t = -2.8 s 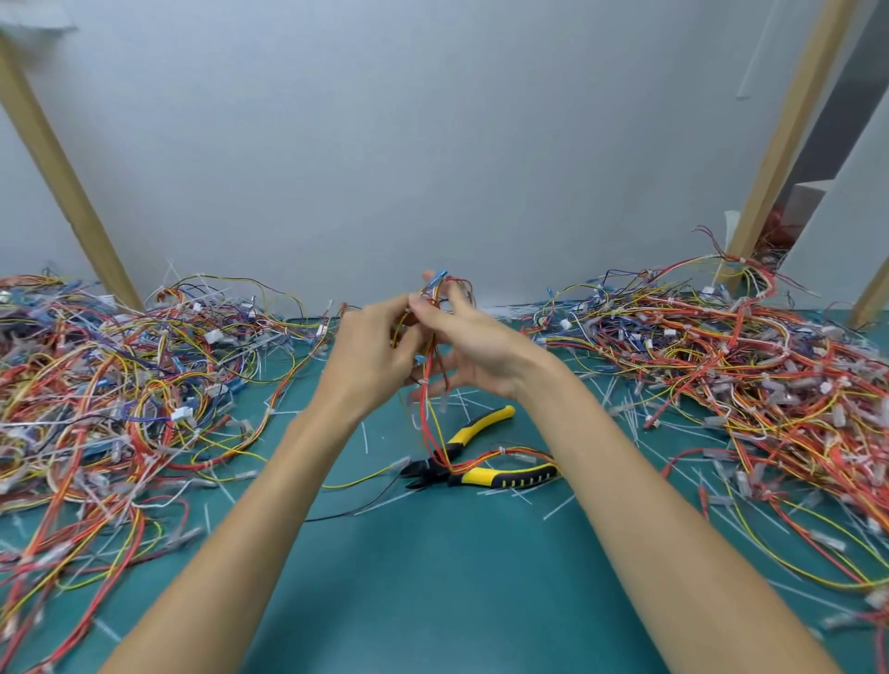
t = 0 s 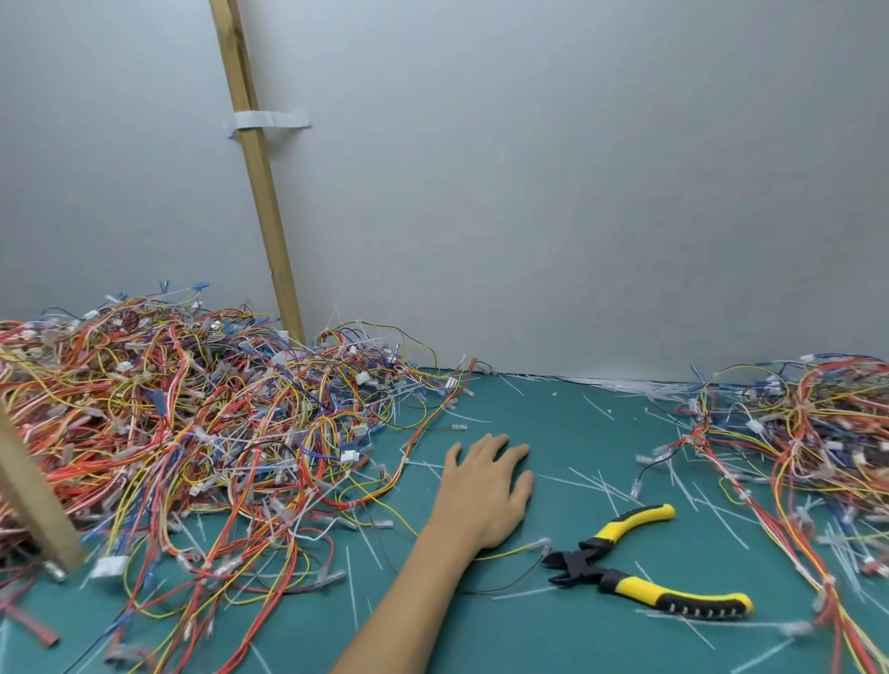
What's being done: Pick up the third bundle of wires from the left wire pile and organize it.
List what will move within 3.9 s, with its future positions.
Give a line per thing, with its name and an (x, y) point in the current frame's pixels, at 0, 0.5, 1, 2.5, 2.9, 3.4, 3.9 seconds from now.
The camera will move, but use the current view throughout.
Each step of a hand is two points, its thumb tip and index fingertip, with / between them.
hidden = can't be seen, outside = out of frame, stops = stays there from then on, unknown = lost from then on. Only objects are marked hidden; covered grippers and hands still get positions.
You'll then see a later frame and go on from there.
red and yellow wire bundle: (406, 456) (406, 456) (406, 456) (443, 475) (441, 442) (483, 420) (478, 418)
left hand: (528, 467)/(525, 441) (526, 468)/(525, 440) (521, 473)/(529, 442) (582, 413)/(591, 403) (572, 378)/(585, 371) (430, 429)/(433, 397) (424, 450)/(435, 406)

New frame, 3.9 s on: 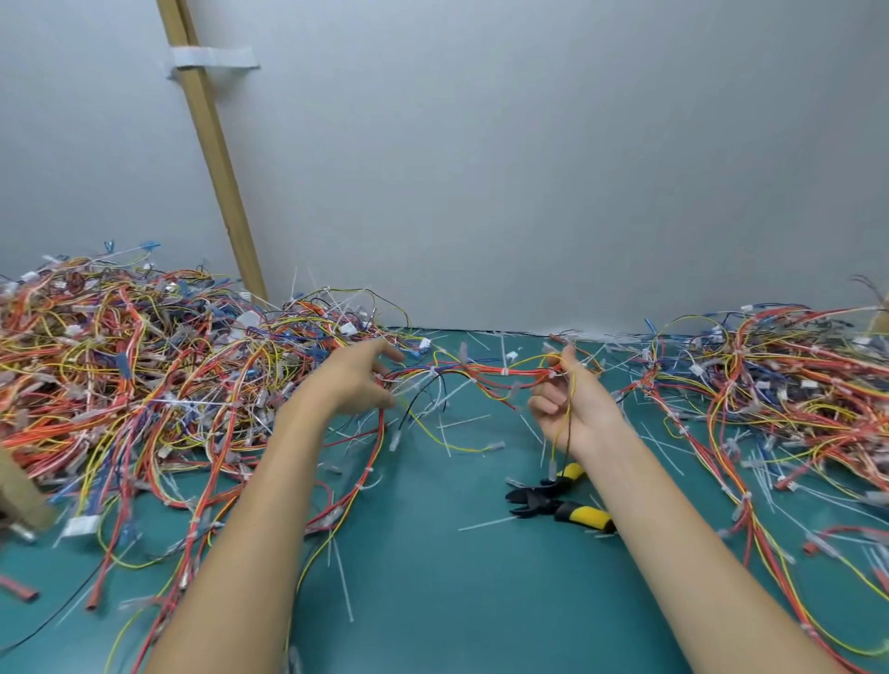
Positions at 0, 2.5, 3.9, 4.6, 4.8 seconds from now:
red and yellow wire bundle: (444, 370) (580, 354) (544, 395) (543, 417) (540, 422)
left hand: (393, 402)/(403, 360) (540, 390)/(533, 385) (493, 422)/(502, 429) (471, 422)/(484, 422) (465, 420)/(477, 419)
right hand: (562, 343)/(557, 365) (661, 266)/(640, 281) (519, 456)/(519, 463) (596, 422)/(573, 449) (600, 423)/(574, 446)

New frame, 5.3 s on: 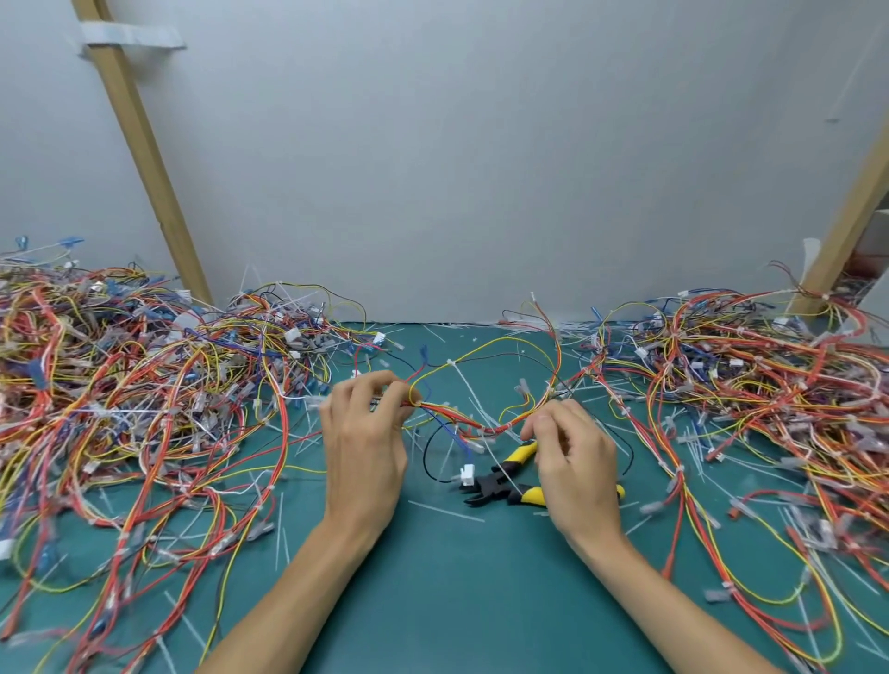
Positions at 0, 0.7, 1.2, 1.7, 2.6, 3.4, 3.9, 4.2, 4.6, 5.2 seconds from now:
red and yellow wire bundle: (486, 428) (471, 396) (446, 352) (489, 349) (534, 312) (576, 297) (537, 361) (531, 370) (548, 413) (535, 370)
left hand: (398, 411)/(408, 400) (400, 312)/(419, 305) (437, 274)/(459, 244) (440, 237)/(462, 211) (474, 270)/(543, 340) (485, 203)/(602, 261) (462, 253)/(558, 309) (472, 276)/(536, 315) (552, 391)/(519, 327) (506, 453)/(519, 362)
right hand: (540, 416)/(523, 444) (524, 414)/(516, 421) (476, 229)/(417, 259) (485, 317)/(462, 261) (554, 257)/(568, 209) (553, 226)/(518, 204) (551, 279)/(526, 270) (555, 289)/(557, 271) (552, 296)/(561, 270) (560, 294)/(554, 294)

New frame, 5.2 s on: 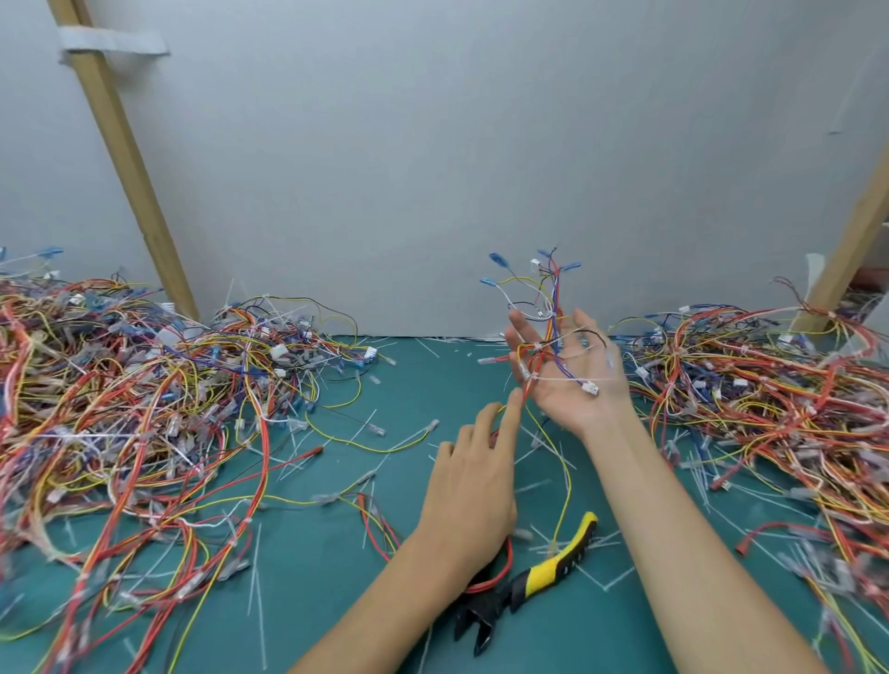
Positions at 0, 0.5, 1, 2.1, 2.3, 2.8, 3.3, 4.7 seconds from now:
red and yellow wire bundle: (531, 392) (522, 389) (504, 460) (460, 432) (457, 438) (466, 442) (491, 470) (489, 494)
left hand: (500, 479)/(514, 383) (505, 472)/(517, 388) (510, 458)/(513, 439) (384, 378)/(407, 369) (379, 378)/(401, 369) (382, 378)/(406, 366) (383, 374)/(408, 362) (415, 400)/(415, 398)
right hand: (557, 311)/(550, 312) (527, 324)/(538, 302) (497, 379)/(478, 325) (461, 432)/(459, 423) (452, 443)/(457, 452) (457, 443)/(452, 450) (466, 426)/(452, 437) (477, 522)/(471, 454)

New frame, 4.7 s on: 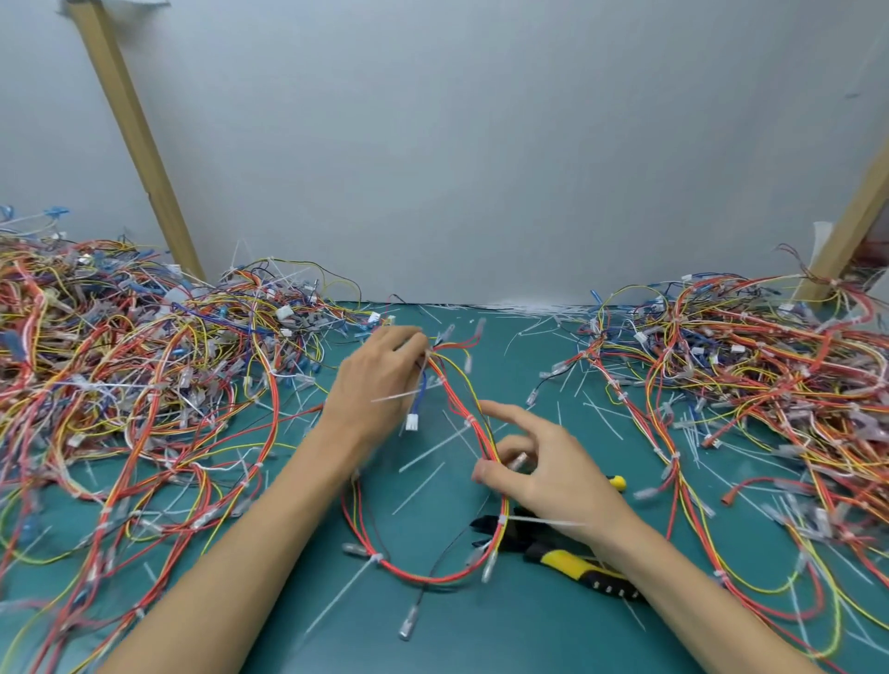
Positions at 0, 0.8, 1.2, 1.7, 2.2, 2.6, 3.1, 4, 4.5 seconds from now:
red and yellow wire bundle: (486, 445) (535, 450) (538, 444) (528, 459) (507, 466) (482, 467) (476, 450) (456, 450) (447, 450)
left hand: (416, 357)/(417, 355) (433, 444)/(436, 435) (450, 538)/(454, 541) (428, 521)/(439, 525) (398, 496)/(408, 498) (365, 444)/(392, 459) (419, 397)/(441, 404) (512, 347)/(511, 388) (515, 372)/(527, 375)
right hand: (474, 468)/(470, 406) (542, 390)/(519, 377) (536, 396)/(520, 382) (512, 417)/(499, 407) (496, 432)/(482, 426) (475, 449)/(461, 449) (463, 455)/(463, 463) (437, 493)/(454, 492) (433, 502)/(461, 504)

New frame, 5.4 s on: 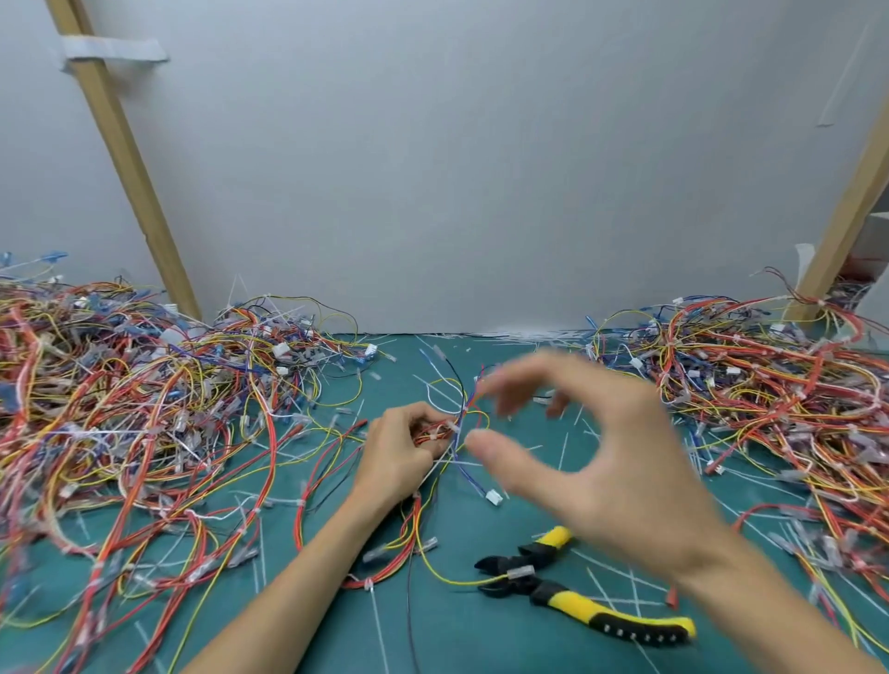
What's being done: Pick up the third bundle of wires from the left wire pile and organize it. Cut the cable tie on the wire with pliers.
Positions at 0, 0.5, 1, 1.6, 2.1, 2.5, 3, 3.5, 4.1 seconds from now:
yellow and black cutting pliers: (545, 577) (545, 577) (545, 577) (545, 577) (545, 577) (553, 568) (579, 390) (538, 441) (551, 444)
left hand: (442, 446)/(453, 433) (447, 444)/(453, 435) (457, 442)/(463, 430) (495, 424)/(489, 432) (481, 432)/(472, 425) (460, 418)/(452, 418) (459, 404)/(467, 413) (458, 422)/(475, 418) (462, 427)/(469, 436)

